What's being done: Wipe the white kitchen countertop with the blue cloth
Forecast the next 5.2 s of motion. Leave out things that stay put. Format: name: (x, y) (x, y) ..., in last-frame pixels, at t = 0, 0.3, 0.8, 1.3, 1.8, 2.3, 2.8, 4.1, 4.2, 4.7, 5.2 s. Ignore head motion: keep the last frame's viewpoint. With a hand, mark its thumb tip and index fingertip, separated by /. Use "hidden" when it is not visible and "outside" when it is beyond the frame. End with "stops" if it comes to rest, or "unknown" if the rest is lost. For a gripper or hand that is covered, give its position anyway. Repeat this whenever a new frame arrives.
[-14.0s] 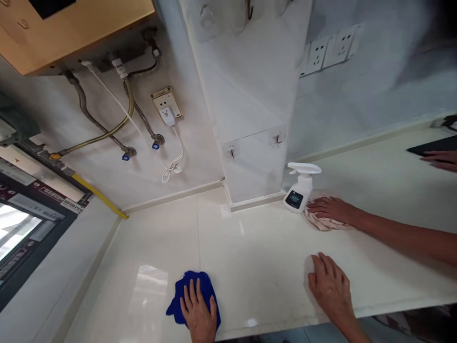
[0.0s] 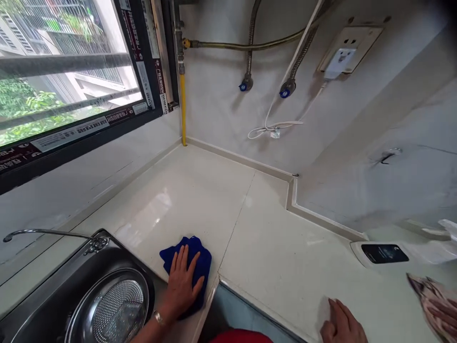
blue cloth: (186, 270) (215, 258) (220, 236) (216, 248) (227, 205) (196, 204) (223, 237) (175, 194) (170, 196) (201, 214) (276, 253)
left hand: (199, 277)/(199, 255) (229, 264)/(228, 243) (231, 240)/(230, 226) (227, 253)/(227, 235) (237, 206)/(232, 196) (206, 203)/(201, 194) (232, 244)/(234, 227) (184, 191)/(177, 187) (180, 193)/(172, 190) (213, 211)/(201, 200) (291, 263)/(286, 244)
right hand: (328, 321)/(331, 302) (329, 322)/(331, 301) (334, 323)/(333, 301) (331, 322)/(332, 299) (332, 321)/(332, 299) (333, 320)/(334, 299) (332, 319)/(334, 299) (331, 317)/(333, 297) (331, 316)/(334, 297) (336, 316)/(334, 293) (333, 315)/(335, 292)

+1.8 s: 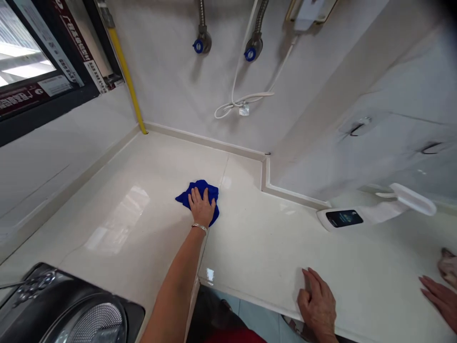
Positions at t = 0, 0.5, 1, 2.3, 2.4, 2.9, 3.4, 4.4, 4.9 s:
blue cloth: (201, 200) (164, 206) (199, 238) (136, 198) (131, 203) (170, 219) (254, 242) (270, 257) (268, 254)
left hand: (212, 199)/(206, 189) (176, 203)/(169, 193) (209, 243)/(209, 224) (147, 194)/(139, 189) (143, 197)/(132, 194) (184, 212)/(169, 202) (268, 248)/(263, 230) (209, 242)/(202, 226) (209, 242)/(203, 225)
right hand: (305, 291)/(305, 271) (306, 290)/(307, 272) (305, 289)/(306, 271) (304, 288)/(306, 270) (304, 287)/(306, 270) (308, 286)/(306, 266) (306, 285)/(307, 264) (255, 256)/(256, 239) (254, 255)/(255, 238)

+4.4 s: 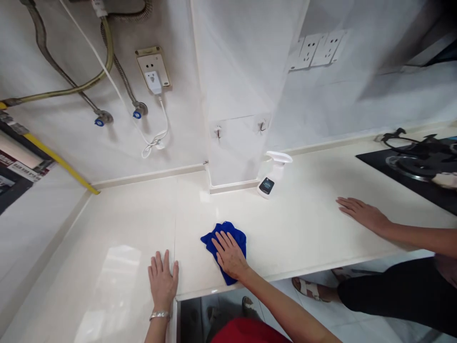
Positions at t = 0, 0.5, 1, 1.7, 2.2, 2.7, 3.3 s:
blue cloth: (226, 248) (224, 246) (225, 248) (229, 251) (228, 251) (245, 246) (256, 252)
right hand: (215, 254)/(211, 239) (215, 254)/(211, 238) (216, 255)/(212, 238) (216, 258)/(212, 242) (218, 259)/(212, 243) (239, 249)/(232, 236) (245, 251)/(247, 235)

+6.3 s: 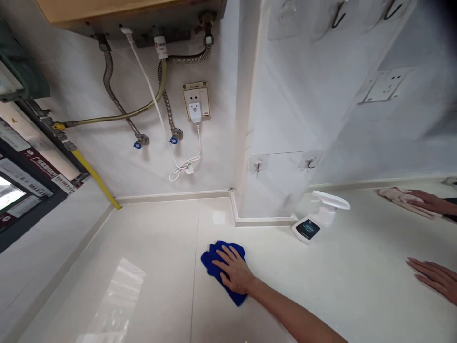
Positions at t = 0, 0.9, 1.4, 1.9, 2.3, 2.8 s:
blue cloth: (226, 268) (221, 208) (197, 231) (154, 337) outside outside
right hand: (221, 276)/(212, 262) (212, 206)/(216, 201) (188, 233)/(189, 224) outside/(134, 336) outside outside

